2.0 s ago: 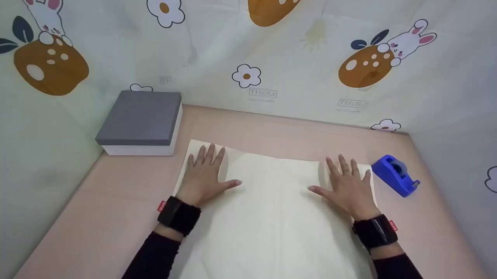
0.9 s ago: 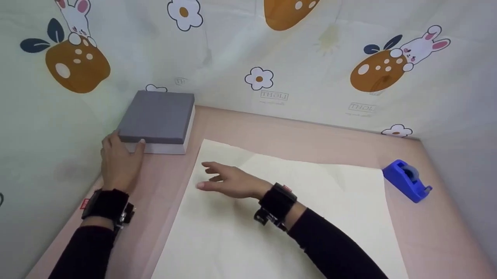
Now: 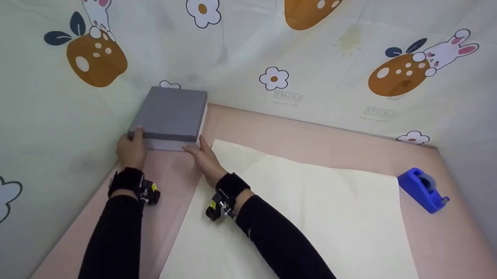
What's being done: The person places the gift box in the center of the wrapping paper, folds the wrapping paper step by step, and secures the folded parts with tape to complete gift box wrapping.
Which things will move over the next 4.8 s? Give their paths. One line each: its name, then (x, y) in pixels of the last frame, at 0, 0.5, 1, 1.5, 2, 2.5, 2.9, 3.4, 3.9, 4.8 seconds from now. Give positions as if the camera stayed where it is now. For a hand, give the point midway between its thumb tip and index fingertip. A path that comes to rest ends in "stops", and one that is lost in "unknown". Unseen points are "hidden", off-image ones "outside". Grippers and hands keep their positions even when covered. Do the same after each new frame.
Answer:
gray and white gift box: (170, 118) (171, 116) (204, 97) (262, 123) (299, 170) (307, 206) (307, 216) (307, 217) (307, 217) (304, 187)
pink and cream wrapping paper: (295, 222) (295, 222) (295, 222) (295, 222) (295, 222) (295, 222) (295, 222) (295, 222) (300, 235) (297, 202)
left hand: (131, 131) (130, 130) (165, 120) (224, 147) (257, 196) (268, 228) (271, 237) (245, 235) (225, 237) (225, 205)
right hand: (188, 141) (185, 138) (226, 137) (294, 178) (334, 237) (351, 275) outside (362, 276) (368, 265) (358, 233)

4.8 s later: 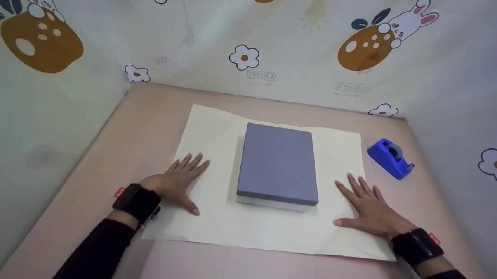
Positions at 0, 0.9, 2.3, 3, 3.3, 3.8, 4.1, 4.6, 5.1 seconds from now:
gray and white gift box: (278, 165) (254, 143) stops
pink and cream wrapping paper: (272, 180) (273, 169) (270, 167) (251, 166) stops
left hand: (202, 189) (209, 169) (169, 165) (258, 161) (279, 175) (275, 186) (275, 187) (266, 172) (167, 148)
right hand: (332, 204) (342, 178) (349, 149) (284, 142) (272, 149) (285, 142) (283, 142) (275, 147) (275, 148)

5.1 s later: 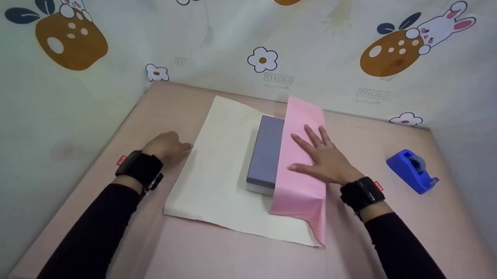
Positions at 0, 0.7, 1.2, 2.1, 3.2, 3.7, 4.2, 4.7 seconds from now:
pink and cream wrapping paper: (260, 169) (260, 167) (272, 167) (284, 166) stops
left hand: (181, 148) (190, 155) (223, 140) (285, 163) (257, 182) (242, 201) (224, 210) (255, 165)

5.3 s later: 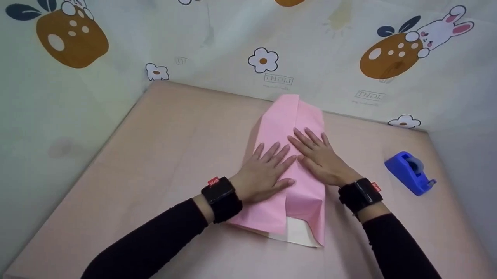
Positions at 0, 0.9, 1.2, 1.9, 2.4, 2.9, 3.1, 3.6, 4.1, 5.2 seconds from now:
piece of clear tape: hidden hidden hidden hidden (430, 193) (429, 192) (428, 195) (354, 156) (296, 139) (293, 139)

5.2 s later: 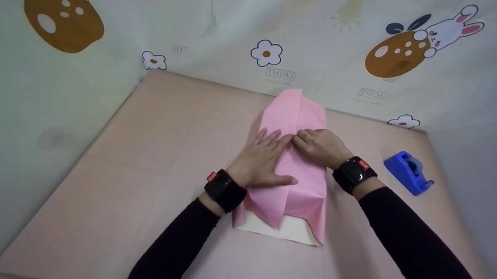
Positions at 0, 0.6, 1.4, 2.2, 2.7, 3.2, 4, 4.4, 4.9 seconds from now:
left hand: (290, 159) (290, 160) (292, 157) (279, 177) (275, 176) (241, 191) (237, 204) (237, 207) (235, 209)
right hand: (295, 141) (297, 144) (300, 162) (289, 181) (276, 173) (271, 175) (247, 183) (245, 184) (244, 189)

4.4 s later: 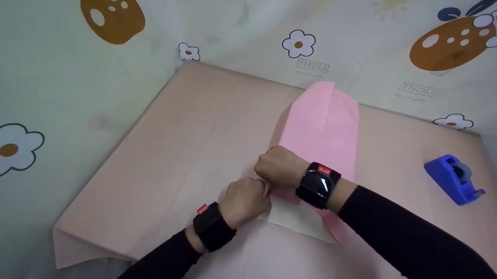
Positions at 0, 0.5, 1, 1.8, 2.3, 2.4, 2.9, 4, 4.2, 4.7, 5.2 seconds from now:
left hand: (259, 197) (256, 199) (256, 203) (293, 139) (316, 152) stops
right hand: (268, 176) (267, 181) (264, 182) (320, 157) (320, 163) (321, 163) (326, 161) (319, 148) (322, 146) (336, 151) (346, 217)

